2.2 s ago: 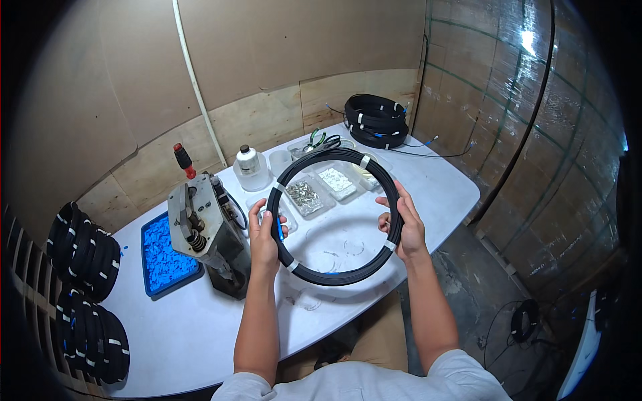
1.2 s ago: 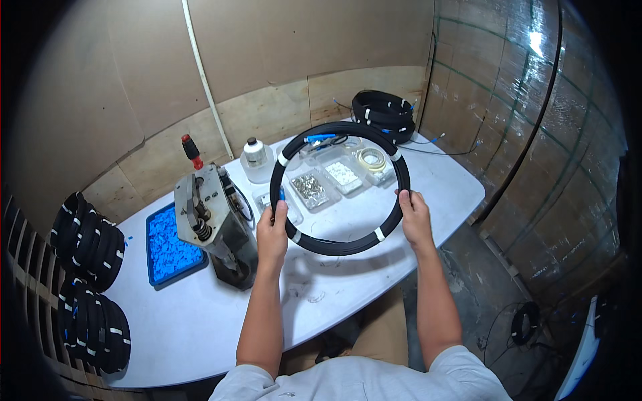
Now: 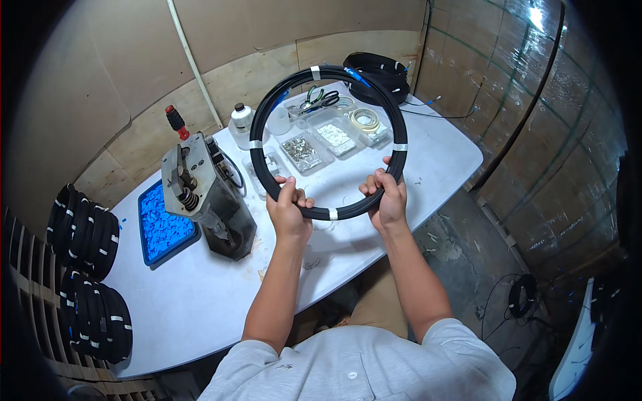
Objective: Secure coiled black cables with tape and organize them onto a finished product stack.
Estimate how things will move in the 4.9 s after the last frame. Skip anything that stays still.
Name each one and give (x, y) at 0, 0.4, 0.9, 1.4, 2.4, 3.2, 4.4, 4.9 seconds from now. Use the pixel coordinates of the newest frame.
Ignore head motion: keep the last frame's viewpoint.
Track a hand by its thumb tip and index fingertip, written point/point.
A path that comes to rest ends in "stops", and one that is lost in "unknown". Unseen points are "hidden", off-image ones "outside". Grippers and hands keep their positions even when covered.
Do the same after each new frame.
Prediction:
black cable coil with white tape and blue connectors: (328, 143) (327, 150) (327, 148) (327, 161) (329, 165) (328, 168) (331, 165) (322, 130)
left hand: (291, 178)/(285, 178) (283, 182)/(276, 180) (279, 178)/(271, 174) (275, 183)/(270, 175) (278, 178)/(273, 173) (274, 176)/(271, 173) (266, 170)/(275, 165) (279, 180)/(269, 178)
right hand: (379, 171)/(383, 158) (380, 169)/(381, 158) (380, 177)/(380, 165) (385, 148)/(385, 153) (391, 154)/(391, 158) (386, 154)/(387, 160) (398, 151)/(391, 158) (397, 162)/(387, 154)

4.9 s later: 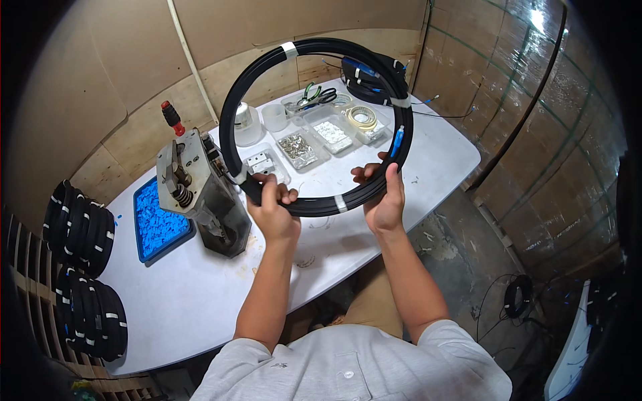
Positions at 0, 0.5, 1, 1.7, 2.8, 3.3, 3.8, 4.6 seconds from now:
black cable coil with white tape and blue connectors: (316, 127) (317, 140) (318, 145) (313, 159) (319, 145) (312, 154) (316, 159) (305, 136)
left hand: (273, 178)/(263, 176) (267, 173)/(258, 175) (263, 168)/(256, 173) (252, 165)/(250, 166) (267, 171)/(256, 160) (255, 173)/(248, 162) (257, 166)/(253, 159) (260, 183)/(247, 168)
right hand: (392, 161)/(383, 152) (379, 164)/(378, 161) (379, 169)/(381, 163) (373, 180)/(392, 126) (386, 165)/(398, 143) (380, 141)/(383, 122) (383, 148)/(386, 135) (404, 158)/(380, 146)

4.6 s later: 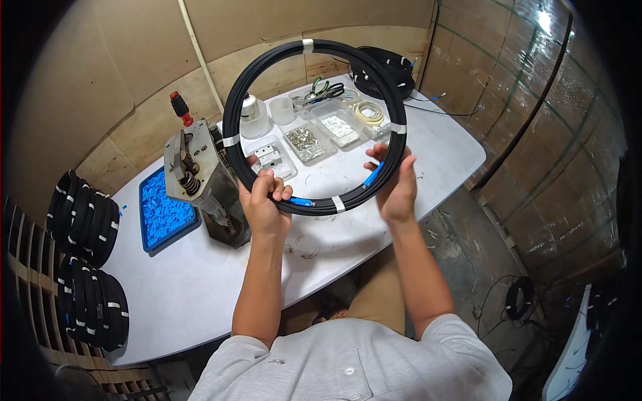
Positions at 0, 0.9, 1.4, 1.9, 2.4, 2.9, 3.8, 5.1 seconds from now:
black cable coil with white tape and blue connectors: (315, 127) (319, 154) (327, 162) (336, 120) (320, 139) (325, 154) (329, 131) (335, 139)
left hand: (269, 172)/(256, 158) (260, 168)/(256, 153) (268, 167)/(266, 150) (286, 184)/(290, 169) (261, 167)/(259, 161) (263, 169)/(261, 159) (285, 175)/(279, 178) (324, 152)/(313, 143)
right hand: (412, 152)/(388, 140) (387, 139)/(378, 140) (391, 154)/(383, 139) (387, 171)/(398, 147) (406, 136)/(385, 130) (385, 156)/(384, 149) (388, 171)/(391, 155) (331, 205)/(336, 181)

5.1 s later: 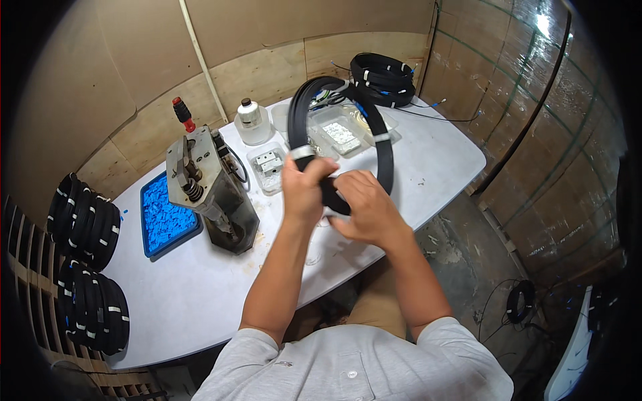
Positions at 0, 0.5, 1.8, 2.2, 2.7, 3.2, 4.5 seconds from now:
black cable coil with white tape and blue connectors: (340, 146) (337, 152) (350, 159) (345, 174) (330, 167) stops
left hand: (329, 159)/(318, 150) (275, 188)/(273, 179) (288, 183)/(292, 182) (284, 186)/(278, 187) (266, 183)/(263, 182) (276, 189)/(274, 192) (268, 170)/(270, 177)
right hand: (335, 211)/(341, 188) (394, 178)/(402, 153) (420, 175)/(421, 149) (439, 153)/(407, 134) (419, 160)/(402, 145) (417, 160)/(404, 152) (419, 161)/(402, 147)

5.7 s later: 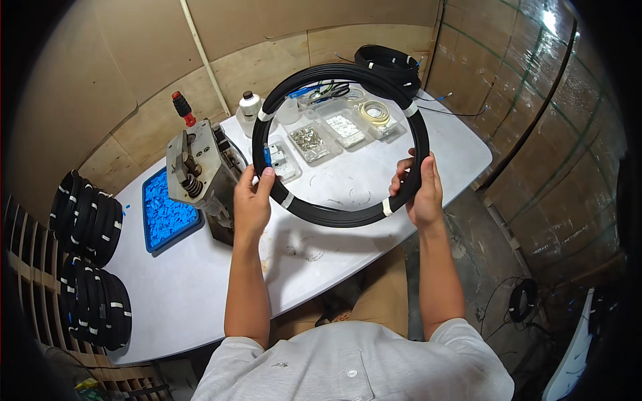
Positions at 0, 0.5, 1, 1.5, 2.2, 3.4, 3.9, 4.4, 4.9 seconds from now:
black cable coil with white tape and blue connectors: (340, 145) (344, 151) (334, 161) (336, 170) (329, 175) (342, 174) (286, 159) (196, 241) (162, 294)
left hand: (271, 170)/(273, 169) (281, 172)/(280, 167) (271, 173)/(270, 171) (243, 168)/(257, 157) (251, 165)/(271, 169) (265, 165)/(274, 169) (249, 216)/(240, 205) (160, 290)/(155, 280) (131, 335)/(129, 322)
right hand: (429, 156)/(407, 152) (435, 150)/(413, 152) (399, 162)/(398, 160) (422, 173)/(406, 144) (409, 157)/(390, 155) (399, 177)/(400, 161) (353, 178)/(357, 158) (258, 165)/(240, 165) (190, 214)/(190, 226)

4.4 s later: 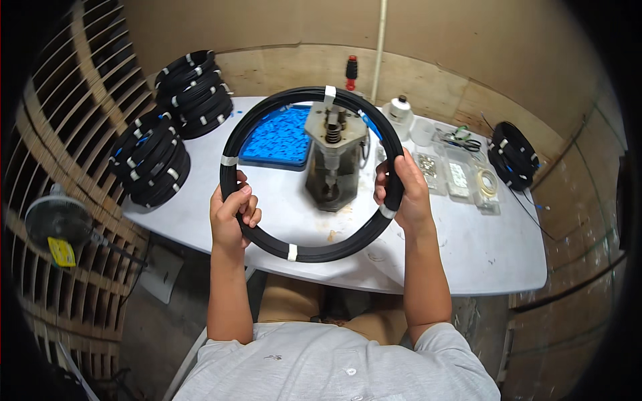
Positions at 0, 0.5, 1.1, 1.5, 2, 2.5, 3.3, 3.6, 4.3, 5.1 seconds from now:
black cable coil with white tape and blue connectors: (312, 174) (240, 193) (233, 185) (241, 186) (245, 189) (231, 177) (232, 178) (231, 179) (226, 170) (232, 186)
left hand: (245, 187)/(245, 178) (179, 202)/(184, 192) (181, 215)/(167, 195) (188, 214)/(172, 193) (188, 210)/(174, 188) (148, 206)/(179, 198) (176, 191)/(184, 196) (169, 192)/(175, 183) (177, 205)/(172, 191) (186, 195)/(185, 191)
right hand: (402, 157)/(384, 147) (316, 153)/(307, 161) (285, 164)/(289, 162) (295, 165)/(296, 169) (297, 167)/(301, 167) (301, 172)/(293, 157) (300, 146)/(292, 158) (296, 150)/(290, 135) (292, 177)/(283, 166) (298, 143)/(284, 155)

